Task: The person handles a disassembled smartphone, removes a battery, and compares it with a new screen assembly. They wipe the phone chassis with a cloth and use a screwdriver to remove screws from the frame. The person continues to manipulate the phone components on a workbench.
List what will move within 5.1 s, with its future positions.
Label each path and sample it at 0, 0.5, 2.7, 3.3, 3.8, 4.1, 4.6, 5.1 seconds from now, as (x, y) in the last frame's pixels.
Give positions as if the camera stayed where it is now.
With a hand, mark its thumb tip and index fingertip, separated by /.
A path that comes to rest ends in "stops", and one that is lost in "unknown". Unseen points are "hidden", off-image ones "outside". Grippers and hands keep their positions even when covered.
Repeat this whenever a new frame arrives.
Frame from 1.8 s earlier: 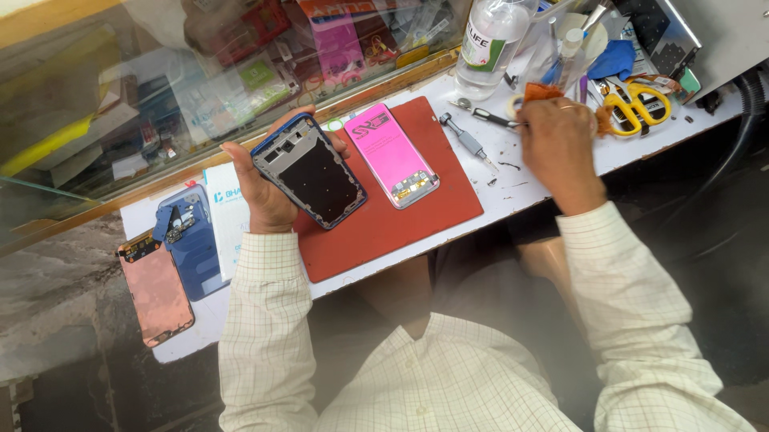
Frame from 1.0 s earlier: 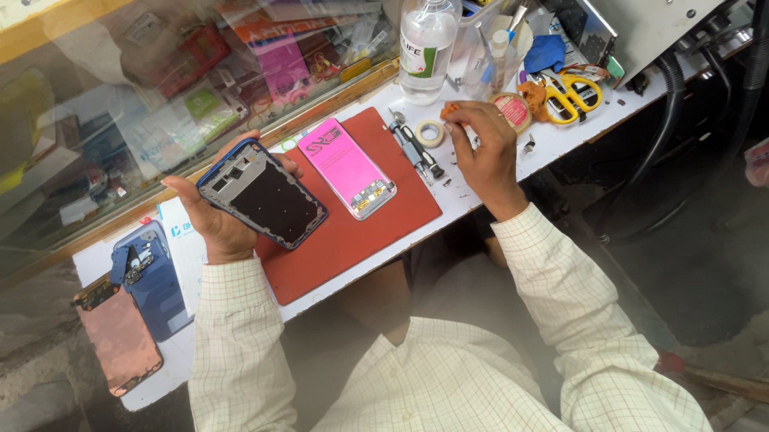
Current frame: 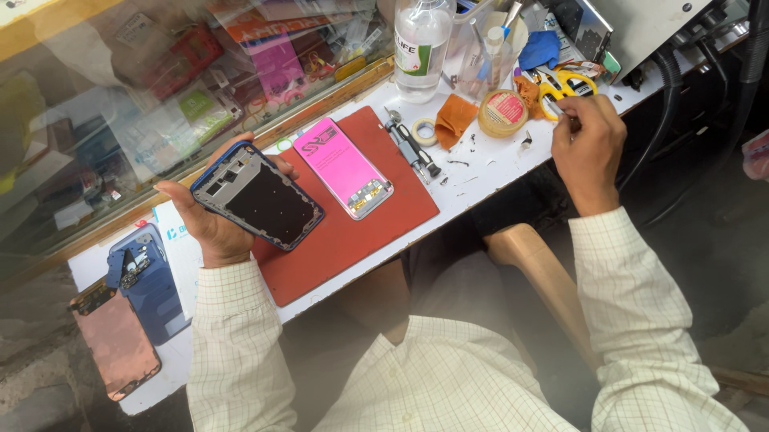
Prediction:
blue phone chassis with black centre: (258, 196) (258, 193) (260, 200) (252, 204) (250, 206) stops
thin metal pry tool: (555, 108) (474, 162) (461, 175) stops
left hand: (154, 192)/(250, 143) (153, 189)/(248, 139) (168, 168)/(232, 128) (180, 166)/(231, 133) stops
right hand: (563, 115)/(560, 104) (481, 171)/(477, 163) unknown

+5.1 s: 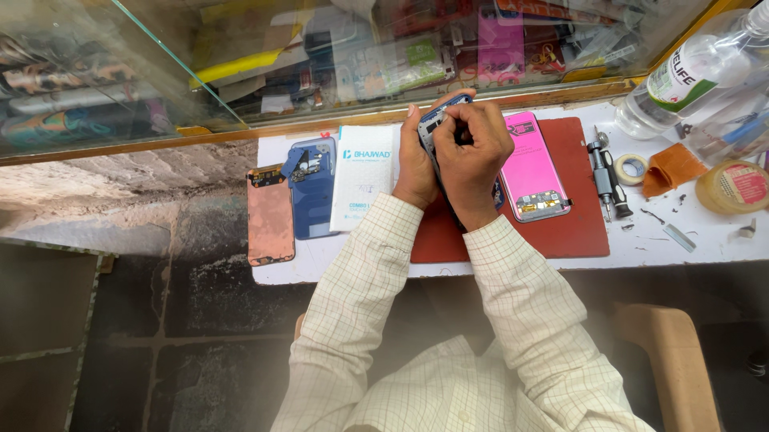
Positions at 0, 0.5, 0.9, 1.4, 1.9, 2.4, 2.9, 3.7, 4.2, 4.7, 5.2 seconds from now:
blue phone chassis with black centre: (439, 160) (437, 158) (437, 158) (436, 158) (433, 155) (432, 150) (434, 137) (453, 176) (449, 188) stops
left hand: (410, 103)/(465, 93) (409, 105)/(465, 93) (409, 105)/(465, 93) (410, 106)/(465, 94) (407, 106)/(462, 92) (409, 106)/(463, 92) (409, 107)/(466, 93) (419, 99)/(471, 110) (431, 106)/(477, 132) (433, 106)/(478, 136) (436, 108)/(479, 144)
right hand: (449, 117)/(451, 111) (445, 120)/(448, 113) (449, 118)/(451, 112) (447, 120)/(451, 113) (445, 120)/(447, 113) (444, 120)/(446, 114) (435, 127)/(437, 123) (466, 108)/(469, 103) (464, 121)/(451, 114) (458, 125)/(448, 119) (475, 132)/(464, 126)

